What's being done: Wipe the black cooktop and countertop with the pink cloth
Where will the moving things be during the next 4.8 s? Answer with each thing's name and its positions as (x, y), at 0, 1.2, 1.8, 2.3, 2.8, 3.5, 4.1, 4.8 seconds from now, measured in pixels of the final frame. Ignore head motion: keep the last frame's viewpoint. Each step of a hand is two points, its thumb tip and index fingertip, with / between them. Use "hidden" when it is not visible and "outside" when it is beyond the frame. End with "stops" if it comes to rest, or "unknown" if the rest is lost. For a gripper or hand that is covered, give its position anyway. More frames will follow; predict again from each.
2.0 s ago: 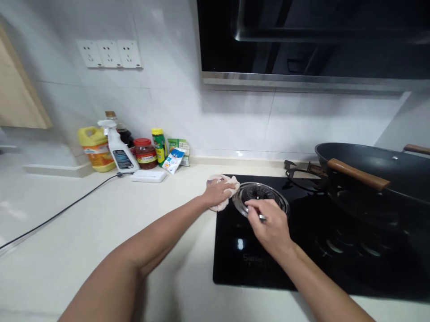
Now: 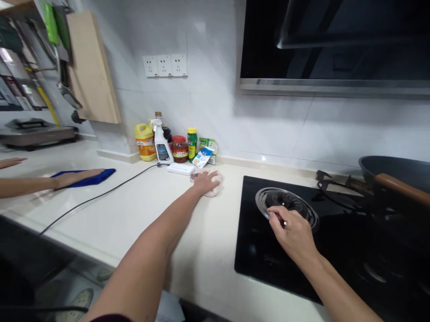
pink cloth: (209, 183) (223, 188) (219, 256) (219, 208) (208, 209) (193, 210) (169, 212) (93, 240)
left hand: (215, 182)/(212, 176) (232, 189)/(229, 183) (233, 260)/(239, 237) (231, 207)/(232, 196) unknown
right hand: (272, 214)/(267, 213) (268, 217)/(263, 216) (265, 221)/(260, 221) (267, 222)/(262, 222) (267, 223)/(263, 223) (263, 224)/(259, 224) (265, 227)/(261, 226) (263, 229)/(259, 228)

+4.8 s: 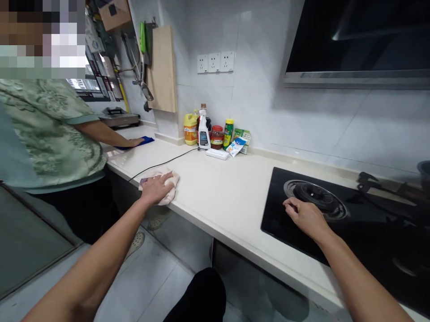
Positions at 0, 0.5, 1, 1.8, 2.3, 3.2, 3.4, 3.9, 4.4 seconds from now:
pink cloth: (162, 188) (232, 208) (180, 201) (179, 200) (257, 250) (261, 173) (262, 165) (258, 181) (250, 228)
left hand: (173, 183)/(173, 175) (240, 211)/(245, 200) (184, 199)/(185, 188) (181, 198)/(178, 188) (266, 281)/(268, 245) unknown
right hand: (287, 206)/(283, 206) (288, 205)/(284, 206) (287, 208)/(284, 207) (289, 202)/(284, 201) (295, 200)/(289, 198) (281, 205)/(280, 211) (282, 203)/(283, 209) (319, 186)/(311, 185) (316, 189)/(309, 187)

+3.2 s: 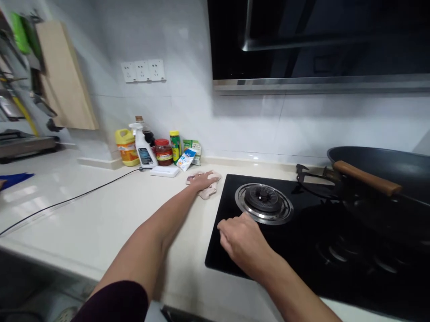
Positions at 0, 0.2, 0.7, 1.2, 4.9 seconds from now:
pink cloth: (214, 189) (215, 179) (210, 200) (190, 278) hidden
right hand: (226, 231)/(225, 238) (227, 227)/(228, 235) (257, 199)/(251, 198) (257, 201)/(251, 199) (305, 246)/(296, 236)

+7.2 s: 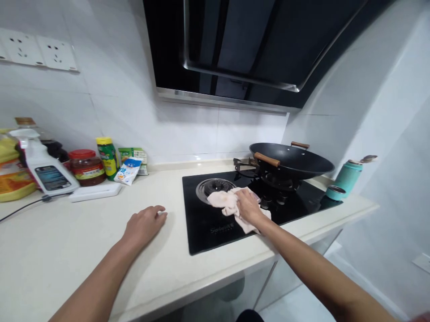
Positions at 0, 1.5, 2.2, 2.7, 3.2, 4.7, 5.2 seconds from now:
pink cloth: (239, 207) (281, 222) (314, 209) (285, 223) (254, 241) (313, 234) (345, 230)
left hand: (164, 214)/(164, 212) (168, 216)/(167, 215) (170, 217)/(169, 216) (177, 222)/(177, 218) (176, 222)/(177, 217) (173, 215)/(172, 215) (175, 217)/(174, 215)
right hand: (240, 202)/(234, 196) (284, 218)/(282, 211) (310, 203)/(312, 198) (276, 215)/(278, 209) (239, 237)/(244, 227) (305, 222)/(309, 223) (328, 210)/(331, 210)

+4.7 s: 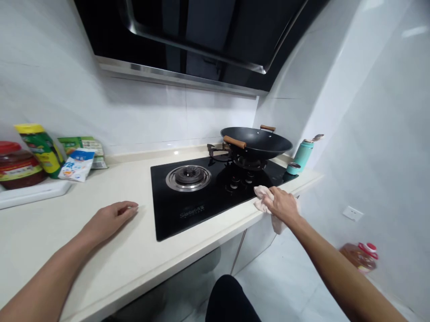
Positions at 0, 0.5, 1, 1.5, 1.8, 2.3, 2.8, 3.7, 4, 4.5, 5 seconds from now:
pink cloth: (272, 206) (296, 199) (243, 226) (137, 276) (74, 321) outside (77, 289) outside (87, 308) (204, 247) (209, 208)
left hand: (136, 209)/(136, 209) (139, 210)/(138, 209) (141, 215)/(145, 212) (39, 316)/(67, 300) outside outside outside/(18, 313) outside outside/(10, 301) (73, 275)/(80, 265) (68, 276)/(67, 262)
right hand: (266, 197)/(270, 197) (285, 184)/(287, 184) (228, 221)/(232, 219) outside/(93, 288) outside (41, 275)/(56, 264) (116, 234)/(116, 220) outside outside (207, 257)/(204, 241) (206, 206)/(204, 196)

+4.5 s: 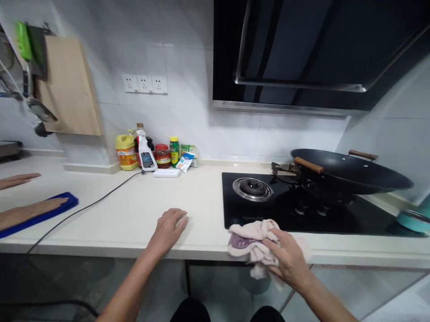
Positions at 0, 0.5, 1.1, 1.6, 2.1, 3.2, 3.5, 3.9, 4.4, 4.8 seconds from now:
pink cloth: (262, 248) (271, 215) (262, 217) (270, 208) (269, 208) (252, 176) (230, 179) (219, 192) (245, 219) (288, 204)
left hand: (186, 218)/(187, 215) (183, 218)/(182, 211) (190, 214)/(184, 194) (192, 218)/(190, 208) (192, 219)/(190, 211) unknown
right hand: (264, 258)/(263, 242) (269, 212)/(268, 203) (251, 211)/(252, 208) (263, 202)/(269, 194) (267, 203)/(271, 197) (252, 176)/(254, 173) (230, 176)/(229, 172) (220, 192)/(218, 185) (251, 228)/(242, 212) (295, 208)/(289, 188)

